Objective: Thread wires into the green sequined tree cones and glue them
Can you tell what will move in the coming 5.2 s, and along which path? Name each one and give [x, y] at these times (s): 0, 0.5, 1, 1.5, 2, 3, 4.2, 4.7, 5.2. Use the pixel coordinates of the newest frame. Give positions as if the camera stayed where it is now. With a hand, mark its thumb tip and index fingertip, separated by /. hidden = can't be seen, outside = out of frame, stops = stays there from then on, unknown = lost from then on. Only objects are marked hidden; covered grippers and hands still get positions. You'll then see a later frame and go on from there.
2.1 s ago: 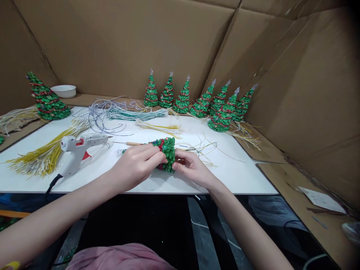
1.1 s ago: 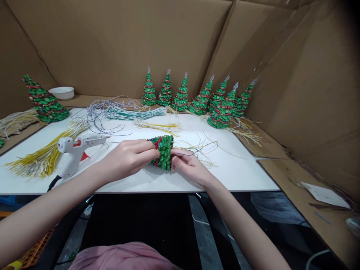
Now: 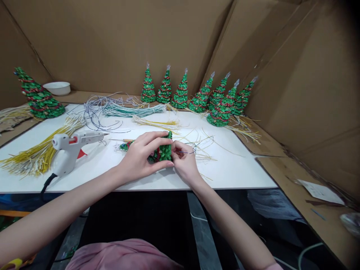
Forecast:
left hand: [173, 165]/[172, 144] [160, 155]/[157, 151] [156, 150]/[158, 155] [162, 150]/[155, 157] [156, 147]/[151, 154] [154, 151]/[155, 152] [148, 152]/[145, 157] [150, 151]/[144, 153] [148, 150]/[143, 154]
right hand: [171, 154]/[172, 155] [169, 154]/[168, 156] [168, 152]/[169, 157] [166, 152]/[170, 156] [165, 151]/[172, 157] [165, 151]/[167, 155] [158, 155]/[166, 160] stops

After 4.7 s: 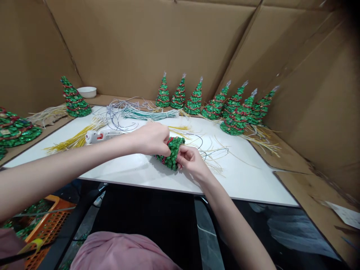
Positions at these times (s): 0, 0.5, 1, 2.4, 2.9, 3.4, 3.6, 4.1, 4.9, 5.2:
green sequined tree cone: [169, 151] [171, 151] [165, 150] [156, 144] stops
white hot glue gun: [100, 139] [100, 139] [100, 139] [105, 161] [122, 168] stops
left hand: [164, 151]/[158, 152] [162, 150]/[157, 153] [88, 156]/[89, 156] [110, 166]/[106, 165] [113, 169]/[117, 171] [112, 168]/[115, 171] stops
right hand: [171, 156]/[177, 160] [172, 156]/[178, 161] [180, 152]/[180, 163] [154, 150]/[161, 157] [150, 149]/[158, 157] stops

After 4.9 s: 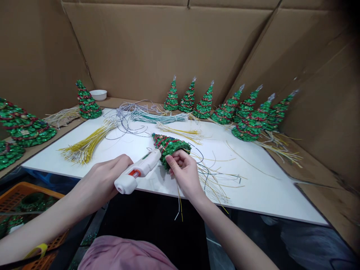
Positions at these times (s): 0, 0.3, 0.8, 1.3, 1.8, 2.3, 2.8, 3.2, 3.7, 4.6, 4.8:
white hot glue gun: [136, 173] [134, 173] [134, 173] [135, 172] [134, 168] [132, 172] [134, 173] [113, 154] [113, 147] [108, 144] [106, 146]
left hand: [125, 170]/[127, 177] [124, 171]/[127, 177] [125, 171]/[126, 177] [125, 170]/[126, 176] [123, 167]/[126, 172] [121, 172]/[124, 177] [124, 172]/[128, 175] [118, 160]/[110, 165] [121, 152]/[115, 154] [115, 146]/[106, 129] [114, 146]/[102, 124]
right hand: [165, 154]/[171, 162] [165, 154]/[170, 162] [165, 154]/[170, 161] [165, 154]/[171, 162] [166, 154]/[171, 162] [165, 154]/[171, 162] [166, 155]/[172, 162] [172, 154]/[177, 162] [182, 159]/[182, 161] stops

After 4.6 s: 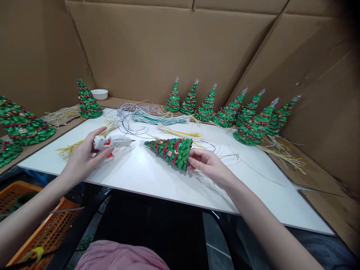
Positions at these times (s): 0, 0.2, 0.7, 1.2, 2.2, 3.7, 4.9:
green sequined tree cone: [173, 151] [173, 151] [173, 151] [176, 151] [179, 152] stops
left hand: [115, 147]/[106, 129] [114, 147]/[103, 124] [182, 170]/[187, 132] [190, 171]/[192, 142] [184, 153]/[192, 144] stops
right hand: [185, 159]/[186, 163] [185, 159]/[186, 163] [182, 159]/[189, 162] [185, 157]/[191, 161] [185, 156]/[192, 160] stops

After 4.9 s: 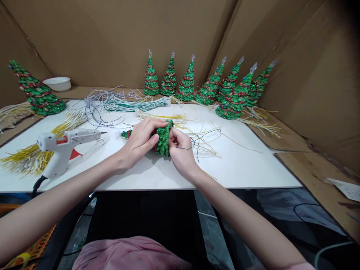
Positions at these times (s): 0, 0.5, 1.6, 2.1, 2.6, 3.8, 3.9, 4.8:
right hand: [169, 145]/[173, 144] [169, 143]/[172, 143] [170, 144]/[173, 143] [165, 141]/[169, 142] [166, 140]/[170, 142] [179, 139]/[174, 142] [181, 139]/[173, 143] [177, 140]/[171, 141]

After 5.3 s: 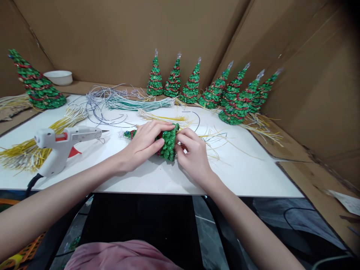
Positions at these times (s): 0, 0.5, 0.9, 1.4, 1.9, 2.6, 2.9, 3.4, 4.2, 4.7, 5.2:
right hand: [179, 144]/[178, 150] [180, 147]/[182, 150] [179, 147]/[182, 149] [179, 146]/[181, 148] [179, 147]/[181, 148] [178, 146]/[180, 148] [176, 145]/[179, 148] [174, 143]/[179, 147] [179, 144]/[175, 148] [182, 147]/[174, 150] [182, 142]/[173, 144]

